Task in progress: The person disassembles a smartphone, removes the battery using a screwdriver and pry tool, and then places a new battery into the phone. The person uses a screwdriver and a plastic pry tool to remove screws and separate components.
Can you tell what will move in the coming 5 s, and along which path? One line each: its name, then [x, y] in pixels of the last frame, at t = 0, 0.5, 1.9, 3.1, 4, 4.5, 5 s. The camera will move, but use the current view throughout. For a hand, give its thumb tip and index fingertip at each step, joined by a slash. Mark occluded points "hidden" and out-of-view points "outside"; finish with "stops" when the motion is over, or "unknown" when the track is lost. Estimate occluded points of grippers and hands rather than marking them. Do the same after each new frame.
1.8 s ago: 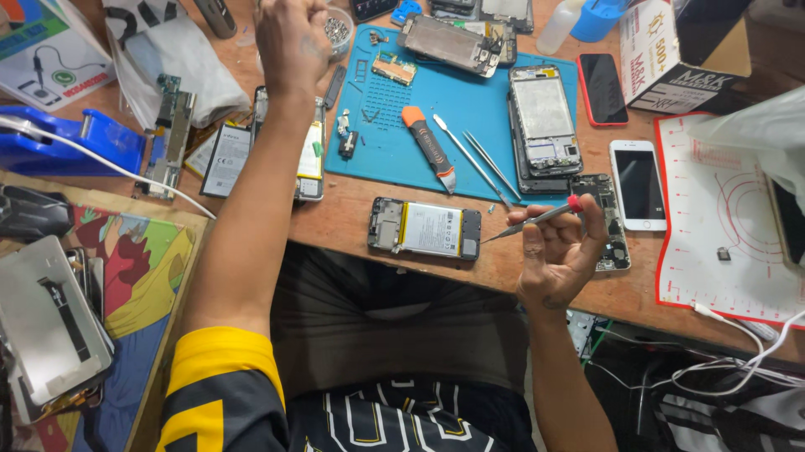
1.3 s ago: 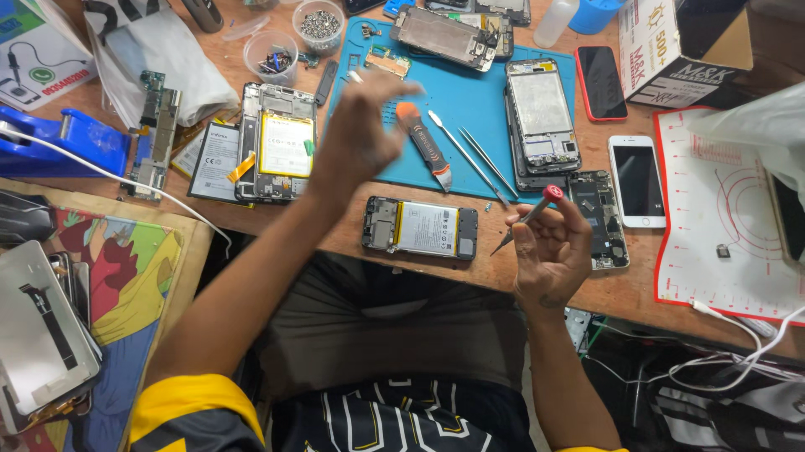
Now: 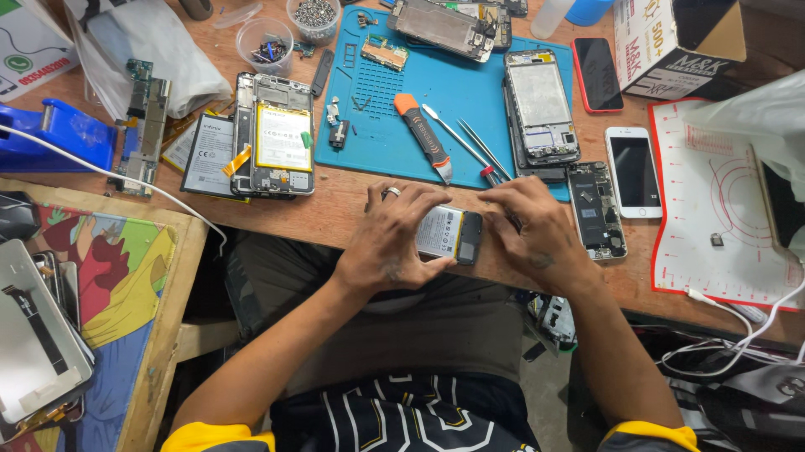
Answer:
small black phone speaker cover: [469, 239] [463, 252] [462, 252] [456, 197] [452, 190] [485, 168] [473, 180]
left hand: [446, 263]/[445, 197] [437, 215]/[437, 198] [435, 194]/[423, 193] [424, 185]/[419, 186] [441, 208]/[429, 183] [424, 186]/[422, 176] [434, 193]/[424, 176]
right hand: [488, 215]/[481, 195] [474, 271]/[468, 230] [480, 263]/[476, 231] [479, 199]/[468, 192] [470, 203]/[458, 175] [503, 174]/[498, 148] [490, 186]/[494, 160]

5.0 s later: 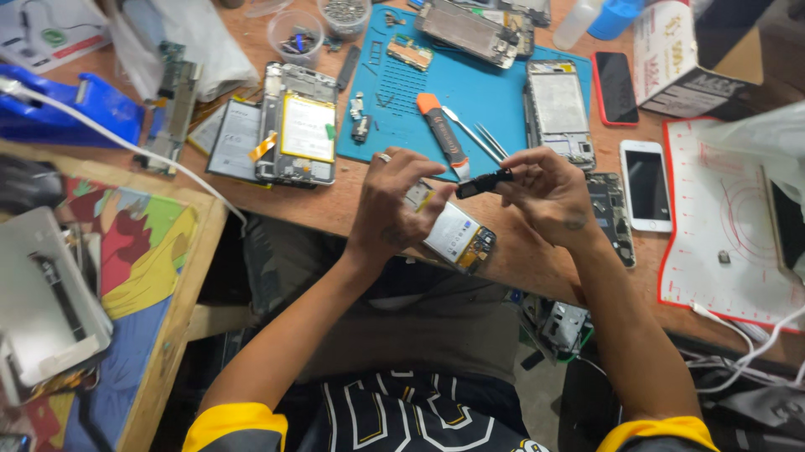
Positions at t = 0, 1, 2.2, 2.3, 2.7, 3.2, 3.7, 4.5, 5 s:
opened black smartphone chassis with orange flex cables: [447, 227] [419, 221] [419, 221] [419, 221] [429, 224] [431, 221] stops
white phone battery with yellow edge: [449, 231] [424, 224] [424, 224] [424, 224] [433, 228] [432, 222] stops
orange and gray pry opener tool: [444, 134] [444, 134] [444, 134] [444, 134] [444, 134] [444, 134] [444, 134] [422, 124] [434, 125]
left hand: [449, 192]/[439, 175] [129, 415]/[115, 419] [301, 319]/[301, 312] [338, 295]/[338, 283] [396, 220]/[390, 202] [390, 206]/[393, 202] [397, 192]/[400, 187] [398, 175]/[394, 153] [416, 167]/[402, 162]
right hand: [501, 190]/[507, 165] [519, 168]/[516, 167] [473, 210]/[473, 198] [470, 215]/[469, 203] [472, 222]/[471, 212] [468, 218]/[466, 202] [458, 218]/[453, 184] [444, 148]/[450, 142] [458, 144]/[460, 127]

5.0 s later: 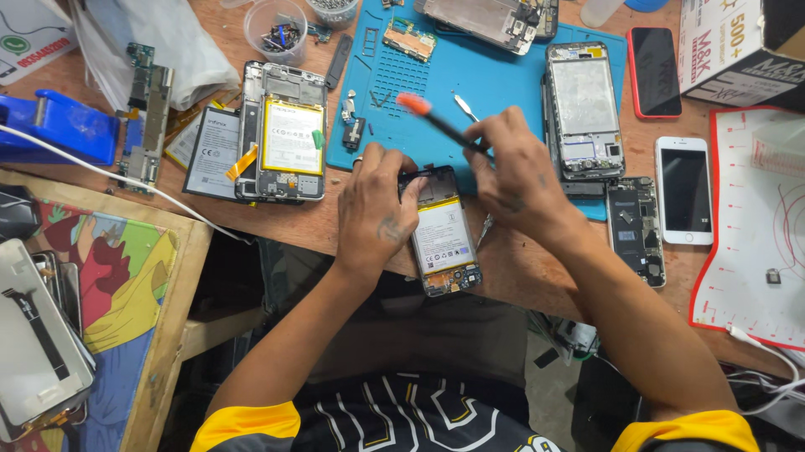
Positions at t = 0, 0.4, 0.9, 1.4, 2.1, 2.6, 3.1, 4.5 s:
opened black smartphone chassis with orange flex cables: [441, 232] [440, 220] [432, 184] [436, 191] [433, 194] [432, 195] [430, 197] [417, 200]
white phone battery with yellow edge: [443, 236] [441, 225] [436, 189] [439, 195] [436, 200] [435, 201] [432, 203] [418, 208]
orange and gray pry opener tool: [445, 127] [556, 171] [541, 198] [540, 200] [535, 199] [531, 198] [540, 176] [507, 150]
left hand: [423, 181]/[408, 175] [411, 170]/[400, 168] [388, 146]/[391, 134] [394, 152]/[396, 135] [404, 155]/[403, 135] [402, 155]/[405, 136] [399, 157]/[401, 141] [390, 154]/[393, 141]
right hand: [472, 153]/[474, 133] [508, 182]/[514, 175] [490, 199]/[498, 174] [485, 199]/[486, 175] [481, 197]/[484, 176] [478, 196]/[480, 176] [491, 186]/[495, 178] [465, 179]/[468, 185]

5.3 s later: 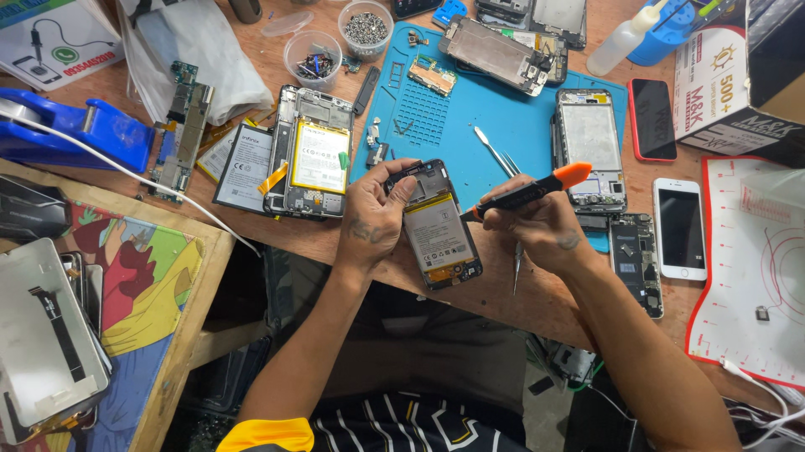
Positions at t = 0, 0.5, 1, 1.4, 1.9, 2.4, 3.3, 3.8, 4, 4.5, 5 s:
white phone battery with yellow edge: [438, 232] [439, 234] [437, 236] [435, 229] [486, 194] [482, 186] [453, 193] [423, 175] [417, 181] [409, 187] [510, 287]
orange and gray pry opener tool: [528, 192] [522, 202] [512, 210] [507, 213] [574, 195] [554, 182] [551, 168] [501, 178] [494, 183] [494, 194] [494, 194]
left hand: [417, 178]/[421, 168] [419, 179]/[421, 168] [417, 179]/[421, 165] [413, 174]/[416, 155] [408, 169]/[415, 151] [431, 188]/[427, 166] [430, 202]/[421, 199] [420, 189]/[398, 180] [413, 185]/[395, 174] [400, 185]/[385, 168] [497, 301]/[491, 286]
right hand: [489, 216]/[486, 206] [482, 228]/[482, 208] [466, 238]/[457, 216] [454, 247]/[457, 218] [506, 210]/[516, 188] [515, 197]/[509, 174] [525, 179]/[522, 192] [490, 194]/[507, 170] [493, 198]/[509, 170] [533, 220]/[534, 201] [512, 304]/[502, 288]

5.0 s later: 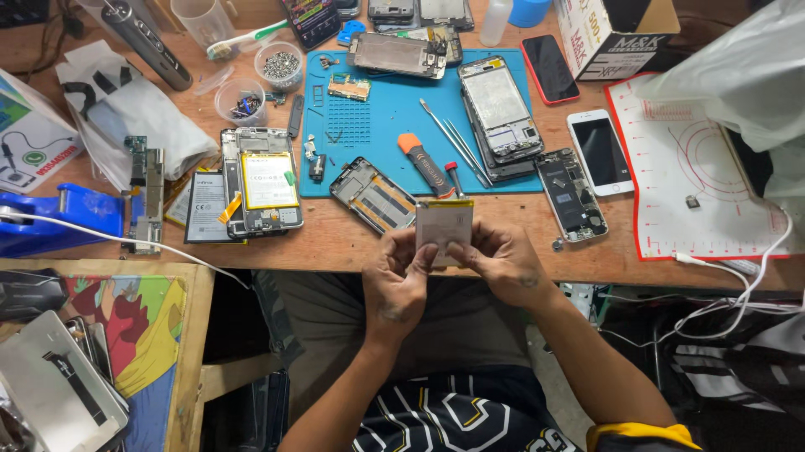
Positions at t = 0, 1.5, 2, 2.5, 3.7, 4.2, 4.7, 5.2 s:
white phone battery with yellow edge: [444, 231] [572, 331] [592, 293] [573, 295] hidden hidden hidden hidden
left hand: [434, 244]/[429, 235] [336, 235]/[337, 242] [338, 230]/[337, 239] [350, 225]/[346, 226] [344, 191]/[340, 196] [354, 195]/[344, 187] [363, 203]/[348, 186] unknown
right hand: [454, 248]/[445, 238] [594, 337]/[594, 333] [599, 302]/[598, 297] [554, 340]/[545, 327] [403, 197]/[398, 182] [397, 221]/[389, 207] [392, 238]/[389, 210] [386, 217]/[386, 200]

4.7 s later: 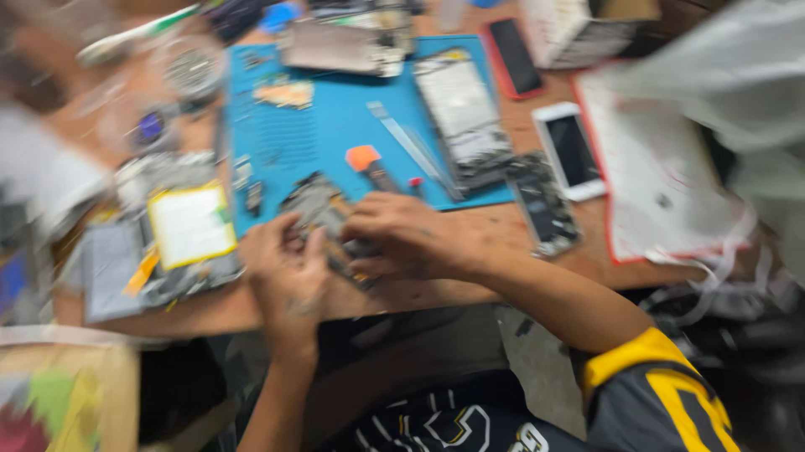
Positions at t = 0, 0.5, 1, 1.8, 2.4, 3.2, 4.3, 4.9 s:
opened black smartphone chassis with orange flex cables: [330, 230] [353, 210] [308, 215] [317, 221] [313, 220] [328, 218] [330, 223] [341, 221]
clear battery adhesive film: hidden hidden hidden hidden hidden [334, 210] [337, 190] [359, 150]
right hand: [357, 274]/[351, 242] [347, 245]/[345, 227] [331, 286]/[327, 263] [350, 287]/[338, 253] [341, 254]/[341, 243] [346, 194]/[350, 196] [340, 191]/[344, 181] [347, 163]/[356, 163]

